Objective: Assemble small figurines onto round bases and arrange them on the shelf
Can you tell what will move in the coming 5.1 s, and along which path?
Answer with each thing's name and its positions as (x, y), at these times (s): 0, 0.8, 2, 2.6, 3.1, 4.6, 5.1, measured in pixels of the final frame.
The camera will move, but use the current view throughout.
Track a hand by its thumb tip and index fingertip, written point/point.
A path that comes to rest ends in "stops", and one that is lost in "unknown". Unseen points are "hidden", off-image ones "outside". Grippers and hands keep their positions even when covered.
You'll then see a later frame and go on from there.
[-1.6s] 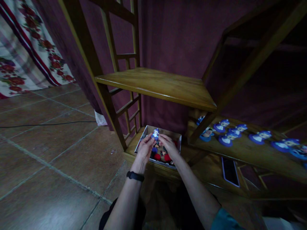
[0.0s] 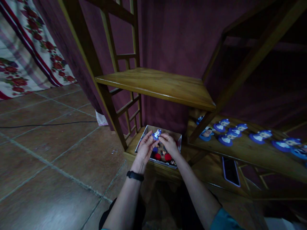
left hand: (154, 138)/(153, 132) (159, 141)/(157, 133) (159, 141)/(157, 135) (156, 139)/(155, 134) (157, 140)/(155, 135) stops

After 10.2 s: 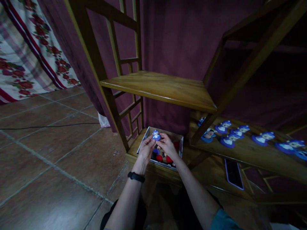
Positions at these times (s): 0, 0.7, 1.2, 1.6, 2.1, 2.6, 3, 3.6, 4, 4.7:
purple and white figurine with round base: (156, 135) (154, 135) (152, 135) (152, 135) (156, 137) (159, 149) (168, 174) (184, 192) (177, 188) (178, 186)
left hand: (156, 141)/(154, 135) (151, 139)/(153, 135) (150, 138)/(152, 135) (150, 139)/(151, 136) (155, 143)/(153, 136) (159, 158)/(155, 149) (167, 187)/(165, 177) (180, 213)/(179, 200) (177, 200)/(174, 188) (179, 199)/(176, 186)
right hand: (157, 142)/(158, 135) (156, 141)/(158, 137) (155, 141)/(157, 139) (156, 141)/(157, 138) (157, 144)/(158, 135) (160, 159)/(158, 148) (166, 185)/(164, 168) (180, 203)/(177, 185) (181, 207)/(176, 188) (181, 198)/(178, 183)

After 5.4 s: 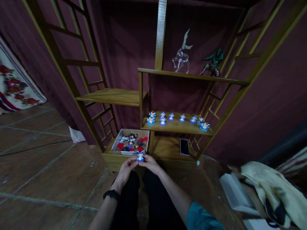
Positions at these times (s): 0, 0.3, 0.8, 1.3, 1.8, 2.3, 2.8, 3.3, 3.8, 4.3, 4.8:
purple and white figurine with round base: (141, 157) (142, 157) (142, 158) (142, 156) (141, 156) (143, 158) (160, 144) (189, 125) (187, 125) (187, 125) (193, 123)
right hand: (138, 165)/(138, 159) (139, 165)/(139, 160) (139, 166)/(142, 158) (141, 164)/(144, 157) (143, 162)/(143, 157) (141, 165)/(142, 158) (160, 151)/(159, 144) (187, 129)/(189, 126) (187, 128)/(187, 123) (188, 124)/(186, 121) (194, 123)/(191, 121)

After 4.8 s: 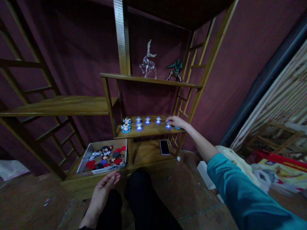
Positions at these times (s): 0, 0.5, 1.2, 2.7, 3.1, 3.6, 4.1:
left hand: (116, 177)/(117, 172) (116, 177)/(117, 172) (116, 177)/(117, 172) (91, 159)/(90, 157) (76, 155)/(74, 153) (77, 157)/(75, 154) (81, 157)/(80, 154)
right hand: (169, 124)/(166, 123) (171, 124)/(168, 124) (170, 124)/(167, 124) (114, 163)/(111, 165) (106, 155)/(103, 156) (109, 154)/(107, 154) (108, 157)/(107, 155)

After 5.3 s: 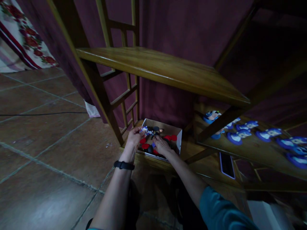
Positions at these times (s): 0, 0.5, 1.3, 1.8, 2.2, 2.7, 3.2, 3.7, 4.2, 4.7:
small purple and white figurine: (144, 130) (146, 130) (157, 129) (159, 131) (160, 131) (161, 129) (160, 130) stops
round purple base: (154, 145) (155, 135) (157, 136) (154, 133) (157, 134) (158, 133) (157, 132) (156, 133) stops
left hand: (147, 131)/(145, 129) (147, 131)/(146, 130) (159, 133)/(157, 129) (159, 136)/(156, 129) (160, 137)/(157, 129) (159, 136)/(157, 130) (157, 134)/(155, 131) (157, 133)/(155, 132) (154, 134)/(153, 133) (154, 134)/(153, 133)
right hand: (155, 147)/(151, 141) (156, 137)/(154, 135) (159, 132)/(158, 126) (161, 130)/(161, 127) (160, 131)/(161, 127) (161, 130)/(160, 125) (161, 130)/(161, 126) (161, 131)/(161, 128) stops

